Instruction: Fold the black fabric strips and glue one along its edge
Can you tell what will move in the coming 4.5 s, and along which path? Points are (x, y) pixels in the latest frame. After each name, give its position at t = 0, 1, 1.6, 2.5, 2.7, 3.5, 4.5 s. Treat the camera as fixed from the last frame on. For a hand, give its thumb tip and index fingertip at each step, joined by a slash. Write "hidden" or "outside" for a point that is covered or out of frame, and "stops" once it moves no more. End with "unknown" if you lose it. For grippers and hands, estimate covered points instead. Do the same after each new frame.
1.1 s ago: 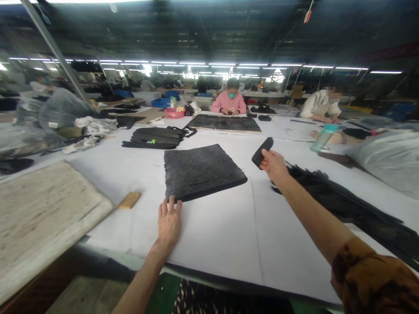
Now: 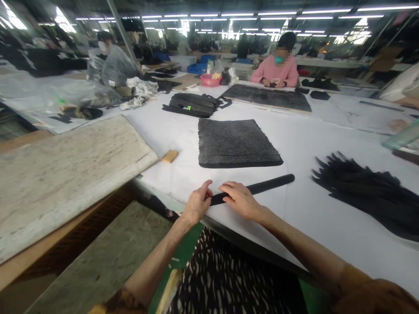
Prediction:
black fabric strip: (252, 189) (247, 190) (247, 191) (251, 195) (236, 197) (230, 198) (219, 211)
left hand: (206, 200)/(213, 183) (201, 199)/(206, 201) (202, 206)/(204, 206) (182, 208)/(190, 203) (178, 207)/(183, 209) (188, 213)/(187, 219) (182, 227)/(181, 232)
right hand: (225, 197)/(219, 194) (214, 196)/(214, 200) (216, 199)/(216, 202) (219, 205)/(214, 204) (204, 212)/(202, 210) (208, 207)/(209, 210) (228, 204)/(223, 208)

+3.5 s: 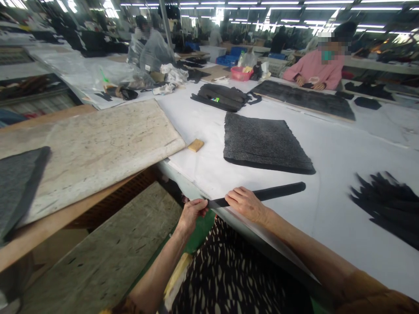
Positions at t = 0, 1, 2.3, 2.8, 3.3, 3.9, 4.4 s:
black fabric strip: (254, 196) (239, 207) (224, 216) (229, 212) (226, 216) (211, 226) (207, 230)
left hand: (209, 202)/(208, 208) (199, 214)/(197, 218) unknown
right hand: (230, 201)/(230, 204) (252, 202)/(245, 205) (231, 211)/(234, 215) (242, 205)/(246, 211) (257, 205)/(257, 210) (240, 212)/(241, 216) (255, 206)/(252, 210)

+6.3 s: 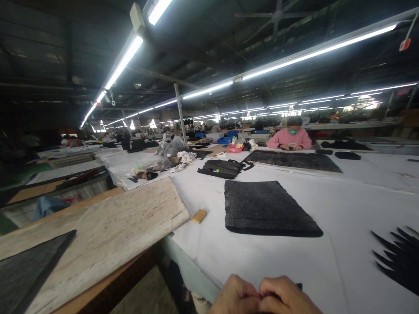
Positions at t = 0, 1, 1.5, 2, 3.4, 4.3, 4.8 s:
black fabric strip: (259, 298) outside outside hidden hidden hidden hidden
right hand: (265, 303)/(266, 313) outside unknown

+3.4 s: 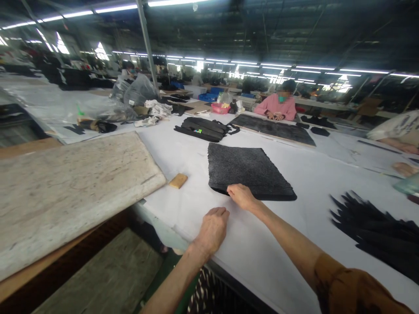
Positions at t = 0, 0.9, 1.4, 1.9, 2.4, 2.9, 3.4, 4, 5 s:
black fabric strip: (254, 196) (253, 195) (251, 193) (371, 201) (306, 226) (278, 243) stops
left hand: (222, 218)/(228, 221) (223, 205)/(227, 200) (219, 206)/(224, 196) (217, 203)/(223, 195) (239, 210)/(241, 215) (223, 244)/(227, 229) (216, 247)/(224, 232) (218, 241)/(222, 245) (216, 255)/(221, 251)
right hand: (232, 192)/(229, 197) (230, 190)/(227, 194) (253, 182)/(251, 182) outside (292, 212)/(290, 216) (246, 250)/(246, 259) (234, 240)/(230, 243) (230, 240)/(229, 246) (233, 248)/(231, 249)

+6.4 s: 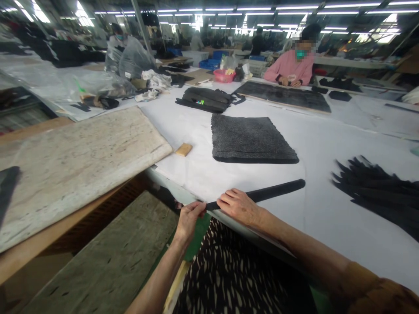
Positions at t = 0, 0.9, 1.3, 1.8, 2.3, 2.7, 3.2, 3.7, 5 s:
black fabric strip: (255, 195) (240, 206) (231, 213) (227, 215) (211, 227) (218, 221) (215, 222) (200, 230) (256, 189)
left hand: (206, 203)/(204, 214) (198, 214)/(195, 224) (193, 219)/(191, 228) (190, 226)/(188, 234) (183, 226)/(183, 233) (218, 213)/(214, 222) (216, 213)/(212, 224) (199, 223)/(193, 236) unknown
right hand: (221, 206)/(222, 207) (245, 203)/(240, 206) (240, 207)/(237, 211) (243, 204)/(241, 209) (225, 212)/(228, 217) (228, 211)/(229, 216) (242, 202)/(241, 207) (233, 209)/(235, 214) (280, 181)/(282, 185)

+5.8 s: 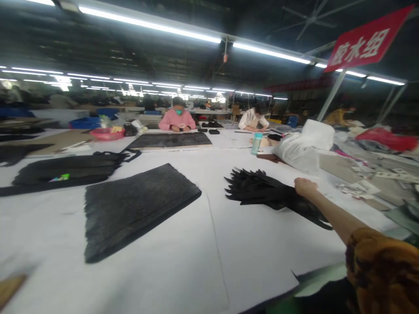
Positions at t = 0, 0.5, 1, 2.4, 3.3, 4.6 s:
black fabric strip: (154, 225) (154, 225) (154, 225) (156, 233) (156, 231) (155, 234)
right hand: (292, 177)/(296, 186) (170, 236)/(172, 236) (130, 251)/(125, 258) (127, 255)/(124, 259) (130, 256)/(121, 259) (118, 252)/(120, 260)

